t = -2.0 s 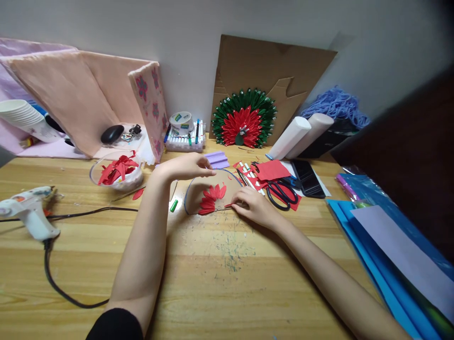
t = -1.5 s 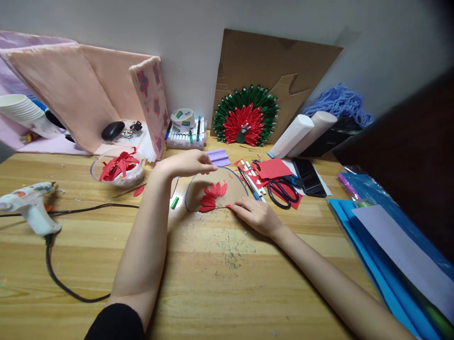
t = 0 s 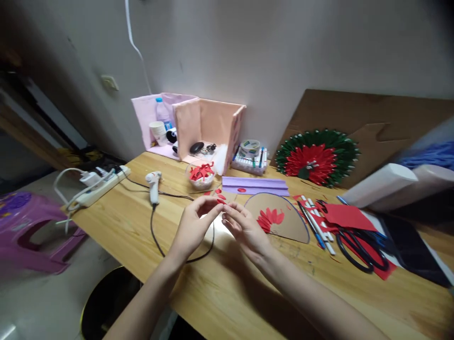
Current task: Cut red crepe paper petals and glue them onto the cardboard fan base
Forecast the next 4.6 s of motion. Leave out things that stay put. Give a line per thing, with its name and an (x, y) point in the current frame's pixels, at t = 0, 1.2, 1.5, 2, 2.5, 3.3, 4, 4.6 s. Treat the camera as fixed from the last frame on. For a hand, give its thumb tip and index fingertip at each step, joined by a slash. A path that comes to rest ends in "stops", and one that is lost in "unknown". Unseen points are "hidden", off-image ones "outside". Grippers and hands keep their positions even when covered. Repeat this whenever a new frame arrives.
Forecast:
white hot glue gun: (153, 183) (203, 180) (335, 236) (327, 255) (330, 254) (331, 255) (272, 203) (150, 183)
red crepe paper petal: (221, 202) (155, 208) (245, 218) (258, 223) (255, 221) (255, 220) (207, 209) (160, 213)
left hand: (225, 206)/(224, 202) (154, 207)/(154, 211) (247, 215)/(240, 218) (260, 218)/(254, 223) (257, 217)/(251, 221) (257, 217)/(251, 221) (204, 209)/(203, 210) (157, 218)/(157, 216)
right hand: (225, 207)/(227, 207) (193, 193)/(193, 203) (319, 250)/(321, 263) (321, 268)/(315, 277) (326, 267)/(323, 279) (324, 267)/(326, 284) (258, 223)/(253, 229) (150, 198)/(155, 195)

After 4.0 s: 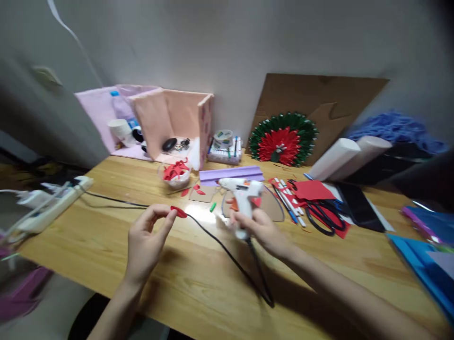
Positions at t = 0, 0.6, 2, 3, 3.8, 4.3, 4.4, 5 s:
white hot glue gun: (243, 194) (116, 193) (135, 189) stops
red crepe paper petal: (179, 212) (122, 228) (272, 219) (265, 216) stops
left hand: (174, 212)/(174, 214) (118, 234)/(118, 232) (258, 228)/(257, 225) (256, 225)/(255, 223) stops
right hand: (231, 216)/(229, 222) (117, 210)/(123, 206) (276, 220)/(276, 217) (269, 215)/(267, 215) (264, 215)/(262, 218) stops

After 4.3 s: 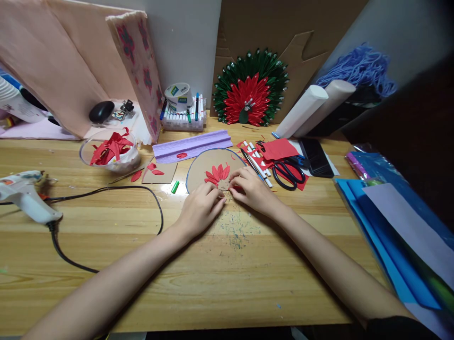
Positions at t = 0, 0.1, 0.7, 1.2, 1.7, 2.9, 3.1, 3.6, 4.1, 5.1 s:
left hand: (224, 199)/(223, 200) (224, 199)/(223, 200) (222, 198)/(223, 198) (226, 202)/(227, 201) (226, 201)/(228, 200) (226, 201)/(228, 200) (226, 201)/(228, 200) (226, 202)/(228, 201) (225, 202)/(227, 201) (189, 170)/(193, 165)
right hand: (232, 187)/(230, 190) (232, 188)/(231, 190) (233, 187)/(232, 190) (234, 187)/(232, 189) (233, 188)/(232, 190) (232, 188)/(230, 190) (235, 186)/(233, 189) (239, 187)/(239, 189) (237, 187)/(235, 189) (255, 178)/(250, 179)

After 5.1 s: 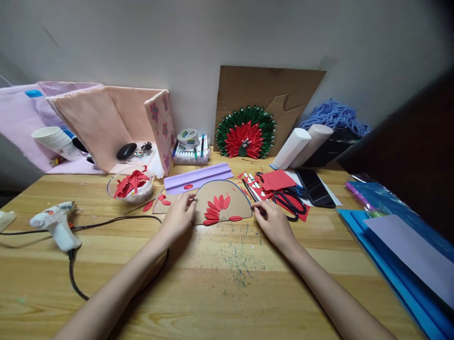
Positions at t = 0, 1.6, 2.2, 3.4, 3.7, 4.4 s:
cardboard fan base with red petals: (221, 203) (243, 196) stops
red crepe paper sheet: (277, 179) (268, 177) (280, 188) (256, 186) (274, 182) (266, 156)
black-handled scissors: (287, 200) (287, 200) (287, 200) (321, 181) (332, 186) (345, 179)
right hand: (257, 209)/(252, 209) (282, 187)/(271, 181) (291, 181)/(285, 176) (301, 175)/(295, 184) (303, 178)/(314, 185) (354, 163)/(306, 177)

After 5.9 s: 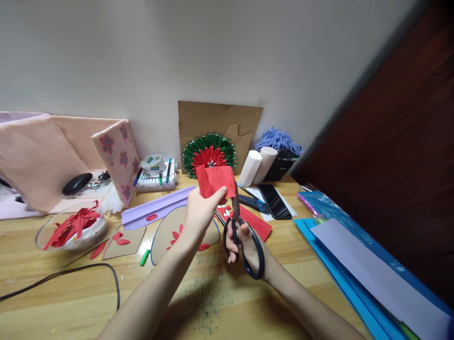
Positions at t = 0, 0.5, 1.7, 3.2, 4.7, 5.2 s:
red crepe paper sheet: (216, 181) (216, 178) (218, 176) (224, 187) (224, 195) (228, 199)
left hand: (228, 187)/(224, 189) (223, 185)/(218, 189) (221, 180)/(214, 191) (217, 179)/(212, 177) (229, 192)/(219, 180) (228, 192)/(219, 180)
right hand: (246, 223)/(228, 236) (240, 226)/(227, 238) (236, 227)/(228, 236) (235, 235)/(227, 243) (242, 228)/(223, 241) (246, 229)/(225, 243)

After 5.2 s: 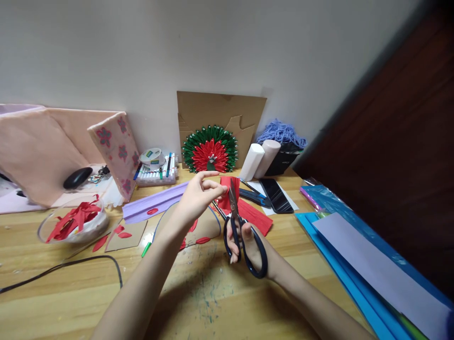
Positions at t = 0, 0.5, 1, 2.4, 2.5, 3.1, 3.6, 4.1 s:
red crepe paper sheet: (228, 193) (238, 194) (234, 194) (248, 225) stops
black-handled scissors: (239, 227) (241, 225) (241, 223) (256, 225) (257, 225) (264, 228) stops
small red crepe paper piece: hidden hidden hidden (236, 195) (238, 196) (250, 200) stops
left hand: (229, 186)/(220, 174) (230, 189)/(223, 176) (227, 185)/(225, 181) (236, 196)/(240, 191) (238, 198)/(242, 193) (255, 203)/(250, 198) (254, 203)/(252, 199) (255, 203)/(253, 205)
right hand: (247, 223)/(226, 237) (241, 221)/(228, 235) (237, 220)/(231, 235) (257, 229)/(262, 228) (258, 222)/(258, 220) (256, 203)/(253, 201) (257, 204)/(251, 202) (256, 206)/(253, 206)

